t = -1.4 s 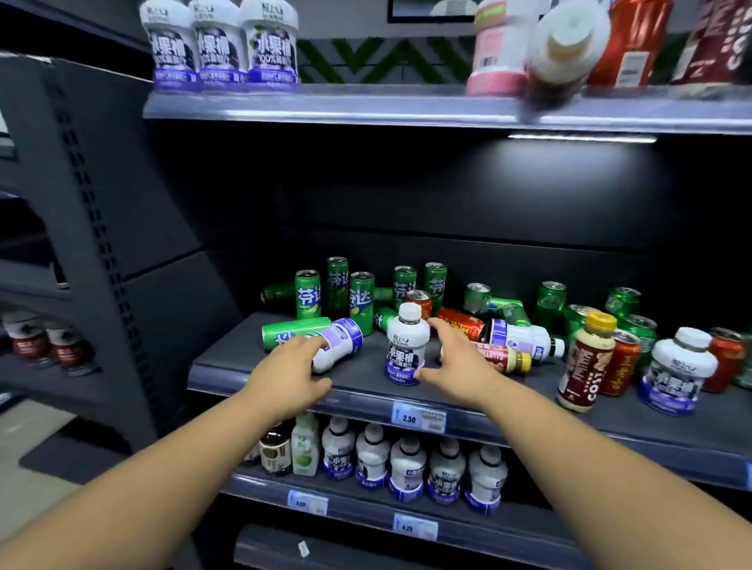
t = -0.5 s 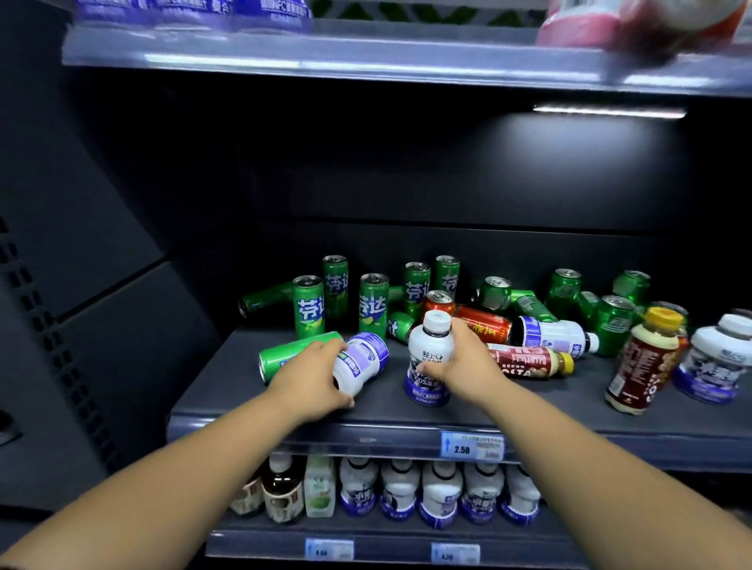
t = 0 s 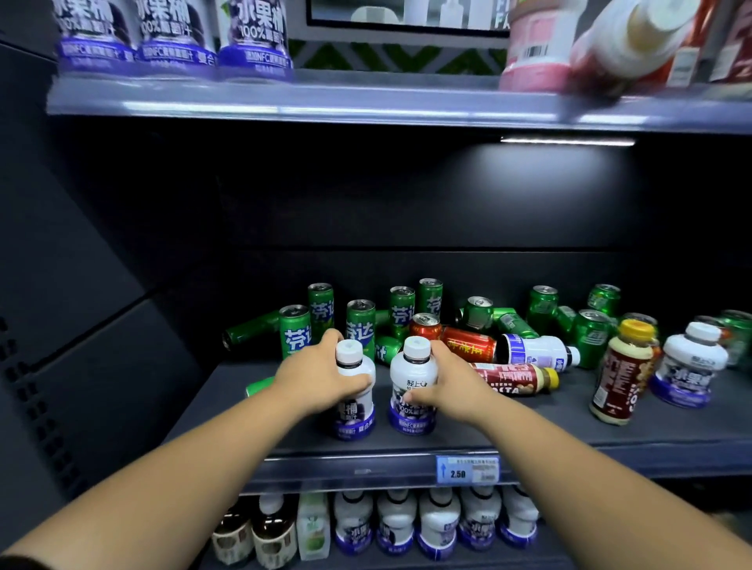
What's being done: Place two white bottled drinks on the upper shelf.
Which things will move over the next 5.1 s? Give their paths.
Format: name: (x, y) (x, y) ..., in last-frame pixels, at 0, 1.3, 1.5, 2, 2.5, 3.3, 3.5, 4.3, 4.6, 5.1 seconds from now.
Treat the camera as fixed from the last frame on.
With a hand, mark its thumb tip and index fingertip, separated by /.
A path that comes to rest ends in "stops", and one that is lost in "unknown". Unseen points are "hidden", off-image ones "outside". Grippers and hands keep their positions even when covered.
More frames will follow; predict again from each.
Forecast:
white juice bottle with purple label: (353, 390) (350, 231) (347, 120) outside (352, 15) (339, 14) (337, 13) (333, 14) stops
white juice bottle with purple label: (414, 385) (439, 221) (451, 126) outside (422, 20) (409, 19) (407, 19) (401, 18) (401, 18) (394, 16)
left hand: (371, 377)/(343, 354) (378, 271)/(340, 226) (379, 153)/(335, 118) outside (384, 27)/outside (361, 32)/outside (358, 36)/outside (353, 36)/outside (361, 42)/outside (510, 26)/outside
right hand: (404, 396)/(415, 350) (418, 240)/(447, 194) (425, 148)/(456, 106) outside (399, 10)/(436, 18) (386, 19)/(434, 6) (386, 23)/(433, 6) (379, 29)/outside (383, 25)/outside (572, 73)/(622, 12)

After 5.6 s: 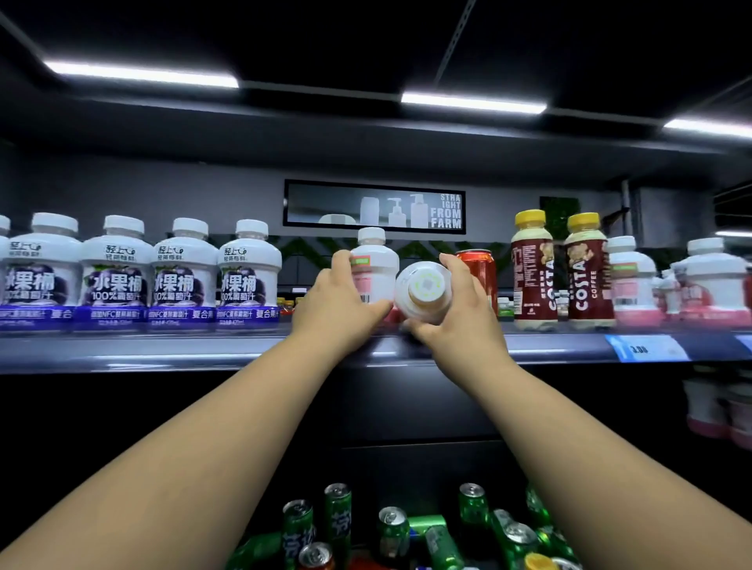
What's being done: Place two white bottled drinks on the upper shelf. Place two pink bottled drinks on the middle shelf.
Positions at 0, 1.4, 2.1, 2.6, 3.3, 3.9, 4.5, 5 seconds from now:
white and pink juice bottle: (372, 276) (339, 277) (341, 277) (343, 276) (409, 280) outside outside outside
white and pink juice bottle: (423, 291) (394, 278) (398, 277) (399, 277) (492, 276) outside outside outside
left hand: (389, 301)/(351, 260) (354, 292)/(302, 242) (361, 297)/(313, 257) (361, 293)/(311, 243) (443, 315)/(378, 246) outside outside outside
right hand: (409, 323)/(441, 256) (377, 288)/(422, 246) (383, 288)/(422, 250) (382, 294)/(422, 239) (470, 302)/(518, 231) outside outside outside

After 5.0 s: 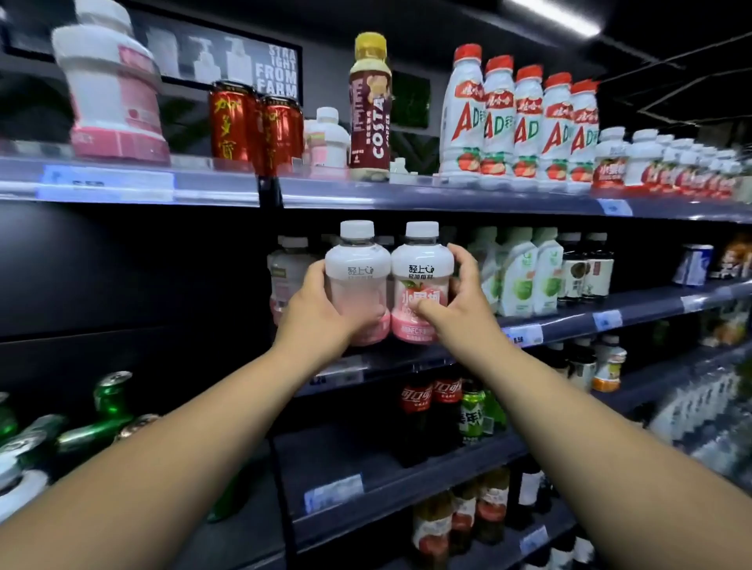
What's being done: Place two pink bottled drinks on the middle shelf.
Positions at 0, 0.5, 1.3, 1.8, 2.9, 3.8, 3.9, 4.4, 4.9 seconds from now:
white and pink juice bottle: (357, 283) (397, 287) (419, 285) (426, 288) (417, 285) stops
white and pink juice bottle: (421, 282) (434, 280) (453, 284) stops
left hand: (385, 312)/(342, 267) (410, 310)/(370, 290) (433, 312)/(393, 296) (441, 310)/(388, 291) (331, 262)/(305, 242) outside outside (9, 102)/outside (22, 117)/outside
right hand: (411, 303)/(438, 247) (427, 298)/(449, 256) (447, 301)/(465, 265) (445, 300)/(466, 262) (370, 257)/(377, 206) (82, 104)/(134, 22) (59, 106)/(137, 40) (75, 109)/(157, 42) (55, 125)/(150, 39)

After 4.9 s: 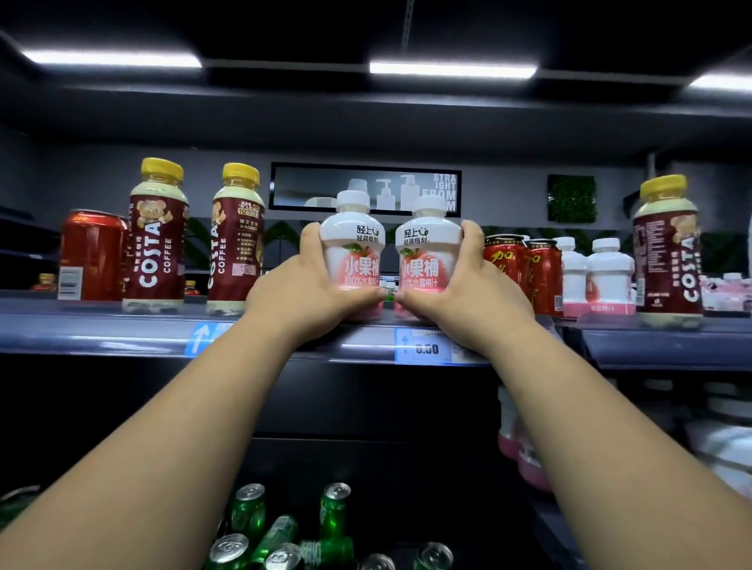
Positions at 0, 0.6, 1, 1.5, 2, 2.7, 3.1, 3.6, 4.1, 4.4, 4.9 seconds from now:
white and pink juice bottle: (353, 255) (355, 240) (361, 229) (570, 374) (642, 485) (563, 457) (574, 458) (604, 467) (616, 467) (612, 468) (622, 473)
white and pink juice bottle: (428, 256) (432, 244) (437, 231) (652, 368) (692, 471) (610, 459) (617, 458) (637, 462) (646, 463) stops
left hand: (383, 290)/(324, 233) (384, 287)/(322, 233) (405, 283)/(332, 226) (655, 480)/(517, 358) outside/(590, 466) (612, 527)/(528, 446) (620, 525)/(548, 454) (651, 536)/(582, 481) (660, 525)/(597, 478) (655, 528)/(583, 472) (675, 532)/(577, 461)
right hand: (398, 292)/(466, 218) (408, 275)/(468, 218) (416, 270)/(475, 210) (689, 470)/(728, 338) (743, 569)/(748, 445) (633, 504)/(665, 434) (626, 500)/(671, 431) (657, 513)/(695, 423) outside outside outside

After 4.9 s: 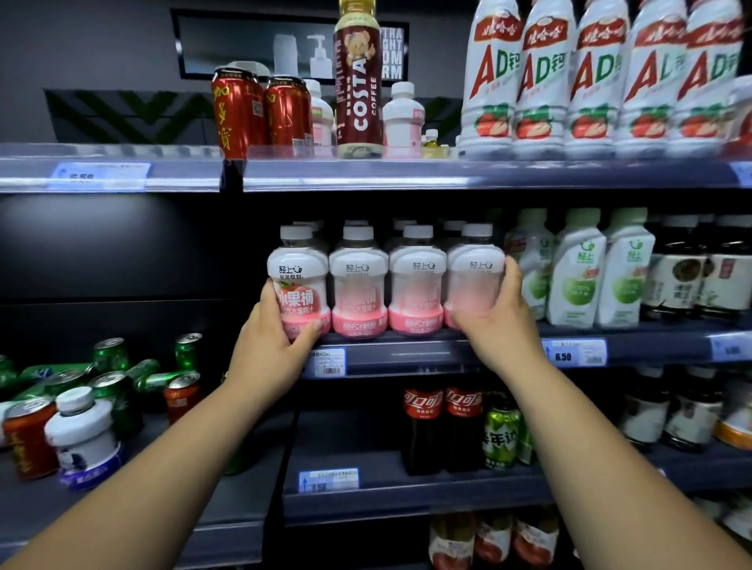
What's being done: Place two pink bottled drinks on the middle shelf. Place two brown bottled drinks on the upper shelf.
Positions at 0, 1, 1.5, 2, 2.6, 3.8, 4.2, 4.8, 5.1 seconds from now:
left hand: (322, 321)/(286, 282) outside outside outside outside outside outside outside outside
right hand: (451, 309)/(507, 258) outside/(36, 517) outside/(37, 494) outside outside outside outside outside outside

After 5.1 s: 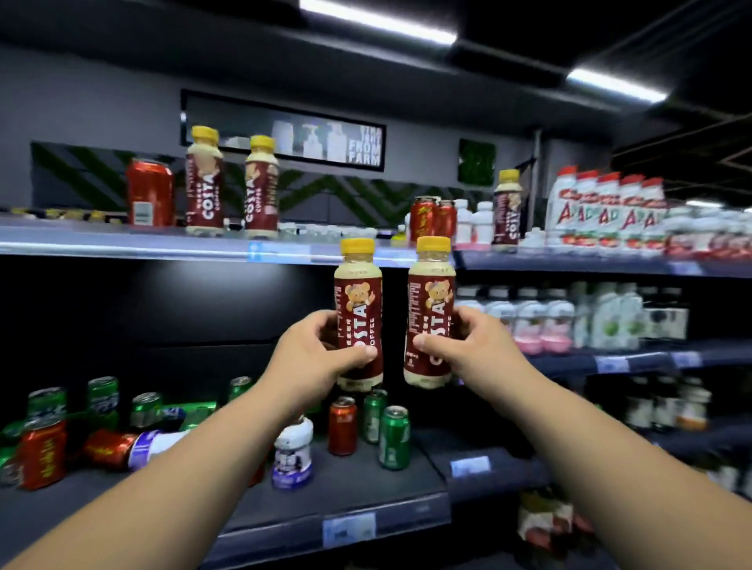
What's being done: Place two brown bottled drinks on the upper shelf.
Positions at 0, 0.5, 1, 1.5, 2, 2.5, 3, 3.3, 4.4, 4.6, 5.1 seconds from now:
brown Costa coffee bottle with yellow cap: (358, 314) (443, 231) (473, 202) (488, 200) (485, 210) (484, 211) (486, 211) (492, 211) hidden hidden hidden
brown Costa coffee bottle with yellow cap: (430, 313) (535, 242) (565, 219) (555, 197) (533, 209) (529, 214) (531, 214) (537, 215) hidden hidden hidden
brown Costa coffee bottle with yellow cap: (204, 181) (204, 181) (204, 181) (204, 181) (204, 181) (204, 181) (204, 181) (204, 181) (204, 181) (203, 184) (224, 186)
left hand: (372, 357)/(357, 330) (455, 264)/(442, 249) (484, 229)/(469, 215) (499, 223)/(485, 212) (497, 227)/(479, 219) (492, 223)/(474, 215) (492, 224)/(472, 218) (496, 231)/(482, 203) (216, 227)/(201, 194) (222, 215)/(199, 171) (241, 212)/(206, 162)
right hand: (412, 346)/(425, 327) (516, 266)/(523, 257) (546, 236)/(554, 231) (539, 212)/(543, 206) (524, 217)/(521, 217) (525, 222)/(522, 227) (526, 223)/(526, 228) (544, 222)/(549, 204) (268, 225)/(277, 205) (246, 213)/(277, 179) (246, 217)/(274, 201)

